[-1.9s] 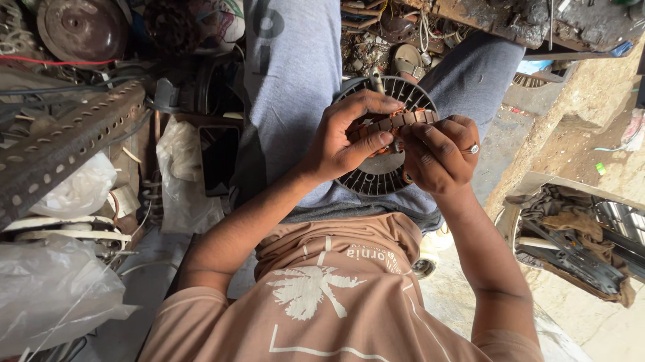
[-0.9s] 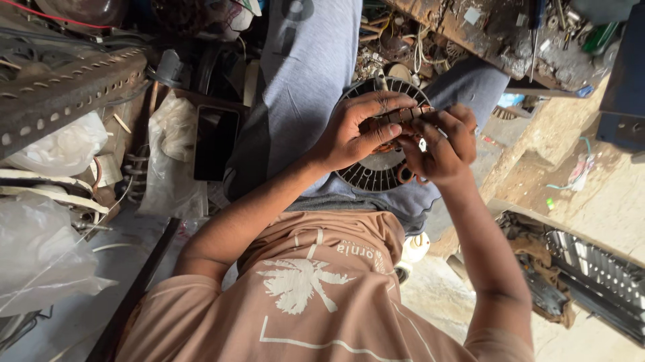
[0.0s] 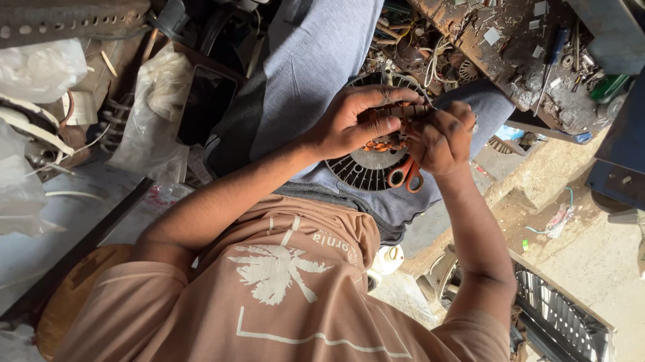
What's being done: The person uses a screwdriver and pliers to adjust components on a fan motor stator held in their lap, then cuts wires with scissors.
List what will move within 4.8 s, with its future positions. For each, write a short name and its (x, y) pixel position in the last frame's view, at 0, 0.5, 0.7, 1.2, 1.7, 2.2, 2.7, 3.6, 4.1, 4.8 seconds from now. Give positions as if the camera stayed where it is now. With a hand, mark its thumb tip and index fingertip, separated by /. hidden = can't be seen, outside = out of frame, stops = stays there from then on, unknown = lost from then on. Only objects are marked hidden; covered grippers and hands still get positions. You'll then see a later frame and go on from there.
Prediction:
fan motor stator with copper windings: (394, 119) (389, 127) (391, 127) (401, 117) (409, 113) (399, 110) stops
small bundle of copper wire: hidden hidden hidden (446, 178) (423, 184) (435, 181) (441, 180) (455, 179) (460, 180) (454, 176)
left hand: (397, 123)/(413, 98) (401, 129)/(417, 104) (396, 125)/(412, 102) (392, 118)/(408, 91) (400, 123)/(409, 109) (376, 144)/(377, 135) (386, 173)/(385, 155) (418, 122)/(401, 112) (414, 119)/(401, 121) (368, 157)/(358, 156)
right hand: (406, 118)/(424, 126) (401, 122)/(417, 120) (402, 150)/(409, 146) (453, 186)/(447, 172) (432, 186)/(424, 182) (445, 185)/(436, 179) (450, 184)/(440, 179) (465, 180)/(452, 180) (473, 184)/(457, 182) (465, 182)/(451, 179)

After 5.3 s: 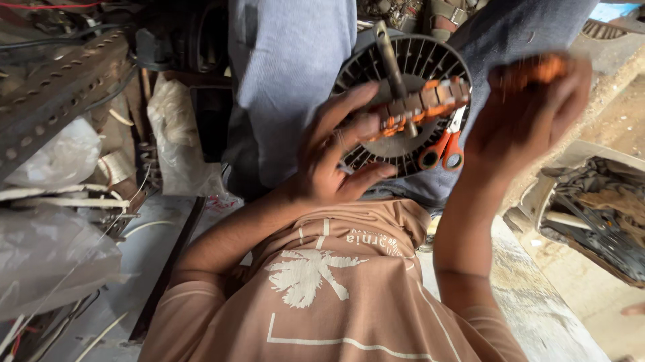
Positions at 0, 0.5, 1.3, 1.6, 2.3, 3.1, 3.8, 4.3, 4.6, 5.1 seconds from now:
fan motor stator with copper windings: (411, 109) (401, 123) (417, 132) (419, 114) (427, 106) stops
small bundle of copper wire: (529, 71) (496, 106) (516, 105) (544, 96) (445, 216) hidden hidden hidden hidden hidden
left hand: (391, 172)/(376, 130) (392, 160)/(400, 145) (407, 166)/(416, 128) (405, 120)/(415, 83) (355, 205)/(373, 187) (306, 174)/(316, 197) (290, 156)/(289, 192) (303, 161)/(300, 194) stops
right hand: (566, 88)/(550, 69) (523, 91)/(500, 95) (549, 95)/(523, 97) (565, 114)/(538, 114) (463, 218)/(455, 214) (349, 259)/(337, 240) (367, 187)/(374, 166) (369, 178)/(374, 174) (368, 177)/(373, 174) (355, 164)/(358, 161)

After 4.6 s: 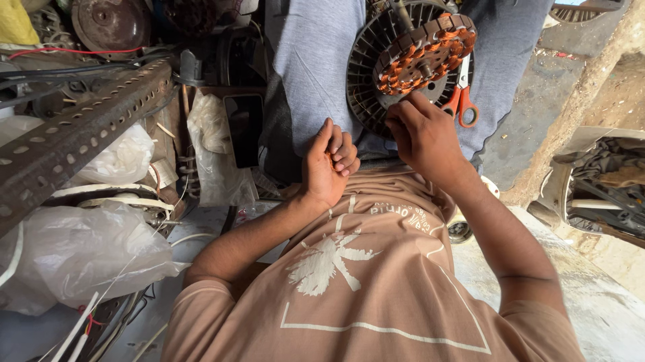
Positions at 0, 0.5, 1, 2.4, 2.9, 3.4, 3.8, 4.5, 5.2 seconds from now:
left hand: (326, 120)/(329, 152) (329, 121)/(333, 152) (339, 120)/(361, 132) (332, 111)/(340, 145) (339, 108)/(351, 135) (334, 110)/(354, 131) (357, 109)/(358, 149) (394, 145)/(414, 129) (336, 158)/(347, 92)
right hand: (388, 123)/(392, 117) (374, 116)/(377, 111) (363, 160)/(364, 149) (457, 116)/(461, 113) (445, 149)/(453, 138) (392, 157)/(391, 141) (457, 161)/(430, 123) (423, 123)/(378, 93) (420, 104)/(411, 126)

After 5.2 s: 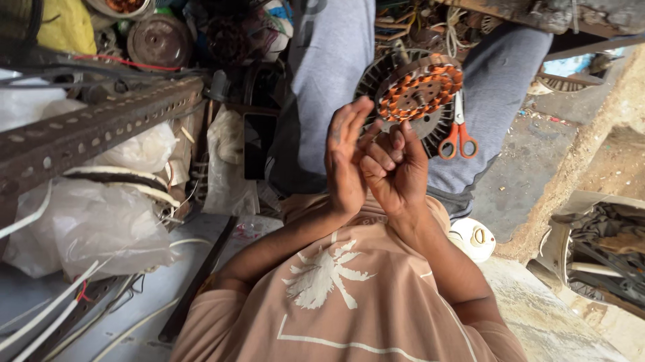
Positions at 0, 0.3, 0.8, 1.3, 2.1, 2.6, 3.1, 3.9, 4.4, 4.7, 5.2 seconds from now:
left hand: (334, 152)/(350, 103) (339, 139)/(357, 101) (354, 145)/(357, 93) (373, 177)/(389, 111) (395, 204)/(417, 144) (410, 139)/(416, 107) (359, 128)/(360, 99) (332, 114)/(361, 88) (338, 109)/(353, 136) (327, 105)/(332, 149) (439, 191)/(439, 157)
right hand: (412, 123)/(403, 140) (384, 133)/(388, 97) (373, 160)/(374, 113) (408, 138)/(401, 104) (424, 208)/(400, 135) (442, 154)/(411, 142) (425, 94)/(387, 102) (373, 131)/(369, 112) (460, 181)/(427, 137) (453, 172)/(420, 144) (468, 124)/(406, 97)

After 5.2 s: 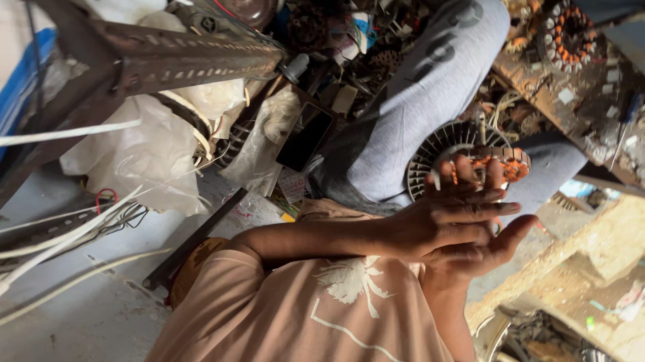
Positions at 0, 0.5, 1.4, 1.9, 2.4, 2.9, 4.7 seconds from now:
left hand: (481, 265)/(496, 237) (523, 295)/(518, 231) (479, 330)/(574, 253) (456, 336)/(545, 258) (460, 290)/(530, 213) (468, 292)/(531, 239) unknown
right hand: (536, 223)/(495, 170) (509, 268)/(515, 186) (501, 257)/(517, 191) (504, 297)/(552, 233) (494, 288)/(552, 251) (459, 237)/(521, 215) (425, 209)/(435, 196)

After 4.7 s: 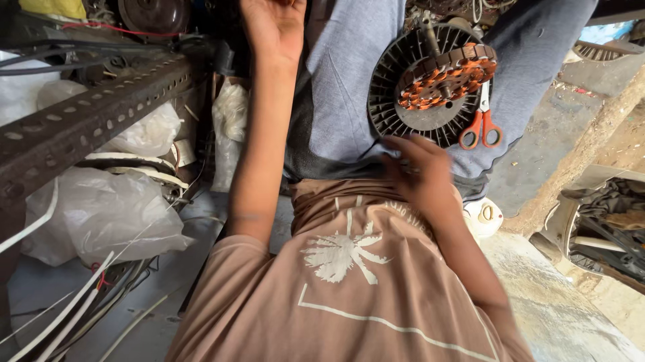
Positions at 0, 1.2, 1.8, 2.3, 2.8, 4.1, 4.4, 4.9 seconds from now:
small bundle of copper wire: hidden (423, 171) (429, 174) (426, 198) (428, 176) (442, 193) (434, 174) outside
right hand: (391, 158)/(392, 141) (425, 181)/(435, 171) (438, 184)/(442, 175) (451, 199)/(452, 193) (430, 197)/(436, 195) (448, 197)/(447, 184) (441, 174)/(442, 169) (553, 122)/(540, 96)

